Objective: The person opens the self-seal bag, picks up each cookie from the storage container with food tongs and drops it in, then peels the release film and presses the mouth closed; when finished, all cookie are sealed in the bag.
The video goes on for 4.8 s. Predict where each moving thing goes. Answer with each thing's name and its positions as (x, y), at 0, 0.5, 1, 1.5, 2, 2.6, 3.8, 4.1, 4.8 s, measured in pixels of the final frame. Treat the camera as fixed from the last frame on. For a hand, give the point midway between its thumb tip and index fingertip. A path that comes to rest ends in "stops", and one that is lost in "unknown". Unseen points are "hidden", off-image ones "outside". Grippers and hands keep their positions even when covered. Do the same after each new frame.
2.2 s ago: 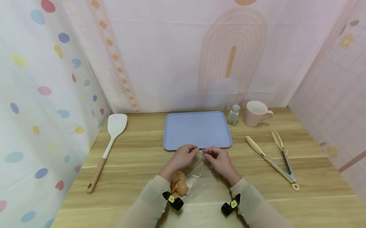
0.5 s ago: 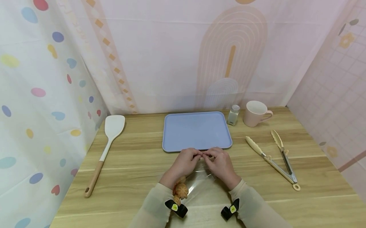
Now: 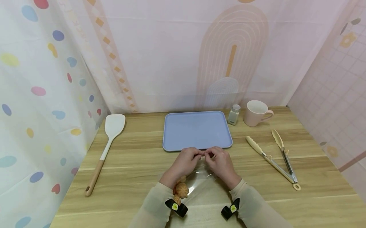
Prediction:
clear self-seal bag of cookies: (191, 179) (191, 179) (190, 177) (189, 173) (186, 163) (182, 153) (166, 147) stops
thin release film strip: hidden hidden (205, 151) (209, 149) (211, 142) (214, 136) (222, 136) (221, 143) (204, 172)
left hand: (195, 154) (194, 154) (191, 152) (185, 145) (176, 137) (166, 131) (144, 126) stops
right hand: (197, 153) (199, 153) (202, 151) (206, 147) (212, 141) (220, 136) (231, 133) (221, 136) (204, 154)

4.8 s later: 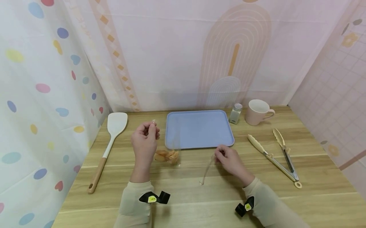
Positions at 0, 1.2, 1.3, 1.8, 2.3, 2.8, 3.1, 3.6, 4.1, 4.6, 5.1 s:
clear self-seal bag of cookies: (168, 146) (172, 146) (172, 146) (177, 141) (181, 151) (177, 150) (175, 153) (178, 150) (185, 155) stops
left hand: (148, 124) (155, 125) (155, 125) (150, 125) (153, 129) (154, 130) (154, 130) (152, 130) (158, 133) (161, 137) (159, 138)
right hand: (206, 152) (174, 129) (175, 128) (187, 129) (195, 134) (188, 139) (186, 143) (188, 139) (190, 137) stops

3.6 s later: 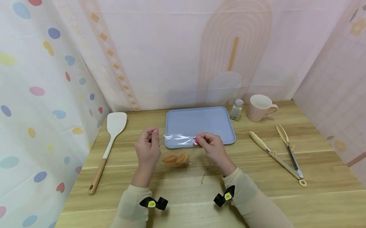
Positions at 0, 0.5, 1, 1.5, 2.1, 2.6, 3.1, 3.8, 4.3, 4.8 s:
clear self-seal bag of cookies: (177, 150) (184, 154) stops
left hand: (150, 130) (157, 133) (160, 137) (158, 138) (156, 138) (154, 141) (153, 144) (154, 141) (155, 138) (156, 138)
right hand: (187, 138) (189, 136) (190, 133) (190, 136) (191, 135) (192, 136) (192, 137) (193, 137) (193, 140) (187, 129)

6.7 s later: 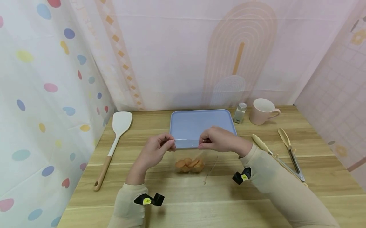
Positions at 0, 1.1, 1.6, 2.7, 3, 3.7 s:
clear self-seal bag of cookies: (189, 156) (192, 150) (194, 155) (176, 163) stops
left hand: (167, 142) (168, 133) (167, 132) (154, 139) (154, 140) (155, 158)
right hand: (193, 148) (197, 134) (198, 132) (180, 140) (180, 140) (183, 159)

